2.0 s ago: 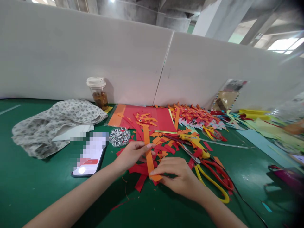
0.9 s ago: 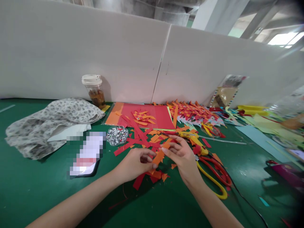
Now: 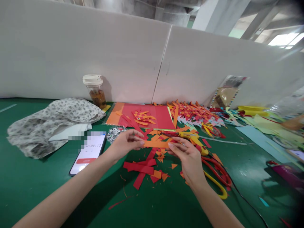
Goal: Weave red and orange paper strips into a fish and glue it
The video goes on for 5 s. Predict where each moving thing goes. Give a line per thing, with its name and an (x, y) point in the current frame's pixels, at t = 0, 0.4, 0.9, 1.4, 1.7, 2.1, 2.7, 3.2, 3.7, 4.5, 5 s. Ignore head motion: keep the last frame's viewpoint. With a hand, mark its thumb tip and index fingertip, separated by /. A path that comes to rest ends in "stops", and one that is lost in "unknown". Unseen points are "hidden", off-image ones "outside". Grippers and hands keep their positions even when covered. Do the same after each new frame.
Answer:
folded orange paper strip: (156, 144) (154, 145) (146, 158) (143, 146) (144, 166) stops
folded orange paper strip: hidden hidden hidden hidden hidden hidden (155, 137) (158, 141) (160, 145) (160, 149) (160, 152)
left hand: (145, 142)/(143, 138) (143, 142)/(135, 139) (136, 136)/(134, 139) (137, 152)/(133, 155) (139, 167)/(138, 165) (143, 154)/(145, 154) (149, 151)/(148, 155) (155, 153)/(155, 146) (155, 152)/(153, 139) (156, 157)/(153, 139) (154, 156)/(153, 142)
right hand: (170, 143)/(173, 139) (168, 145)/(170, 141) (160, 154)/(163, 150) (158, 153)/(160, 151) (158, 154)/(158, 156) (163, 142)/(159, 141) (159, 141)/(158, 144) (162, 136)/(164, 125) (157, 150)/(159, 148) (163, 149)/(163, 150) (163, 149)/(166, 149)

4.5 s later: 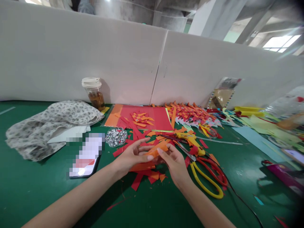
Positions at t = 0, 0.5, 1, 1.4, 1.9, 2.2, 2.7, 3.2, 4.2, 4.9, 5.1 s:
folded orange paper strip: (157, 150) (157, 152) (153, 155) (153, 154) (151, 153) (151, 153) (148, 153) (148, 156) (145, 146) stops
scissors with yellow and red handles: (194, 159) (194, 159) (194, 159) (194, 159) (194, 159) (194, 159) (194, 159) (194, 159) (194, 159) (191, 166) (181, 168)
left hand: (153, 158)/(151, 140) (152, 157)/(151, 143) (147, 154)/(147, 157) (143, 157)/(141, 150) (141, 153)/(138, 148) (141, 153)/(138, 147) (138, 154)/(134, 150) (134, 153)/(132, 153) (153, 152)/(147, 154) (152, 151)/(143, 151) (152, 152)/(143, 152)
right hand: (159, 149)/(160, 151) (160, 149)/(163, 150) (157, 152)/(162, 146) (159, 150)/(163, 145) (160, 148)/(163, 144) (162, 147)/(165, 143) (158, 149)/(157, 149) (157, 156)/(158, 159) (173, 157)/(171, 154) (193, 174)/(198, 167) (181, 178)/(186, 171)

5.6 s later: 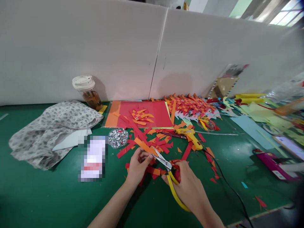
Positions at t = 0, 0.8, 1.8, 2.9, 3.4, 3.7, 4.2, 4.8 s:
folded orange paper strip: (142, 166) (142, 166) (142, 166) (142, 166) (141, 167) (143, 166) (142, 164) (134, 161)
folded orange paper strip: (146, 148) (146, 147) (147, 148) (159, 157) (171, 157) (174, 156) stops
scissors with yellow and red handles: (170, 167) (169, 165) (188, 158) (193, 163) stops
left hand: (153, 155)/(148, 153) (152, 155)/(148, 153) (154, 155)/(146, 154) (132, 145)/(132, 145) (135, 170)/(137, 164) (130, 164)/(132, 165) (136, 165)/(138, 161) (138, 166)/(141, 164)
right hand: (168, 174)/(174, 169) (166, 171)/(174, 168) (188, 165)/(196, 163) (170, 158)/(169, 162) (182, 162)/(182, 165) (184, 161)/(186, 165) (159, 169)/(161, 168) (152, 161)/(154, 160)

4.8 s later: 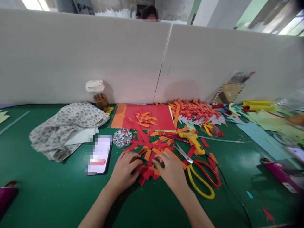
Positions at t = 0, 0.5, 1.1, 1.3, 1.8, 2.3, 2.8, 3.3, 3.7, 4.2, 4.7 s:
long red paper strip: (148, 166) (151, 161) (164, 145) (156, 149) (162, 144) (156, 150) (153, 151) (152, 150) (151, 151) (153, 148) (153, 148)
left hand: (140, 165)/(143, 164) (142, 168)/(143, 168) (162, 172)/(160, 158) (157, 153)/(155, 151) (141, 139)/(143, 144) (156, 150)/(150, 150) (155, 152)/(147, 155) (154, 152)/(146, 153) (148, 147)/(145, 148) (148, 149)/(147, 142) (153, 155)/(146, 142)
right hand: (154, 161)/(156, 161) (157, 152)/(158, 155) (177, 148)/(178, 150) (169, 153)/(169, 155) (176, 152)/(175, 154) (167, 156)/(166, 156) (171, 151)/(170, 152) (158, 161)/(164, 156) (159, 161)/(165, 157) (163, 159)/(170, 158) (161, 160)/(168, 159)

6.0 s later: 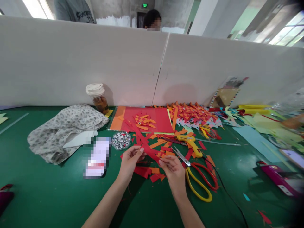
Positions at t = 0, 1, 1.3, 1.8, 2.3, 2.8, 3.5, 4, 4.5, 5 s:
folded orange paper strip: hidden (176, 159) (176, 159) (176, 159) (176, 159) (176, 159) (167, 153) (166, 163) (164, 160) (159, 165)
long red paper strip: (151, 153) (147, 153) (141, 152) (141, 152) (143, 153) (140, 161) (142, 162) (140, 176) stops
left hand: (144, 149)/(142, 148) (139, 146)/(137, 146) (134, 145)/(130, 137) (135, 171)/(140, 169) (137, 154)/(135, 151) (139, 152)/(141, 148) (143, 154)/(145, 158) (149, 162)/(149, 163) (150, 164)/(151, 168) (150, 164)/(151, 168)
right hand: (159, 162)/(164, 159) (159, 162)/(159, 162) (168, 160)/(167, 160) (201, 182)/(200, 171) (181, 169)/(181, 165) (155, 170)/(158, 171) (169, 160)/(170, 157) (167, 157)/(161, 156) (166, 155)/(160, 156) (160, 159)/(156, 163)

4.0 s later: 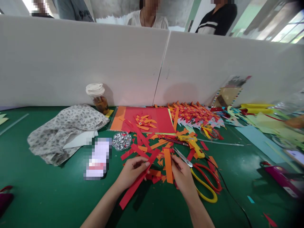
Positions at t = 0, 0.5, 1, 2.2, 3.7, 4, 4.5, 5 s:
folded orange paper strip: (168, 166) (167, 163) (162, 169) (148, 179) (156, 168) stops
long red paper strip: (141, 178) (141, 180) (141, 179) (147, 176) (150, 174) (151, 169) (151, 169) (150, 163)
left hand: (150, 163)/(150, 164) (151, 165)/(152, 169) (151, 166)/(152, 169) (150, 170)/(152, 161) (151, 167)/(151, 163) (149, 166)/(151, 162) (152, 172)/(151, 163) (151, 170)/(149, 166)
right hand: (168, 158)/(163, 156) (167, 156)/(161, 157) (161, 160)/(157, 164) (159, 165)/(157, 168) (155, 169)/(154, 166) (157, 167)/(155, 165) (155, 167)/(154, 165) (153, 169)/(153, 165)

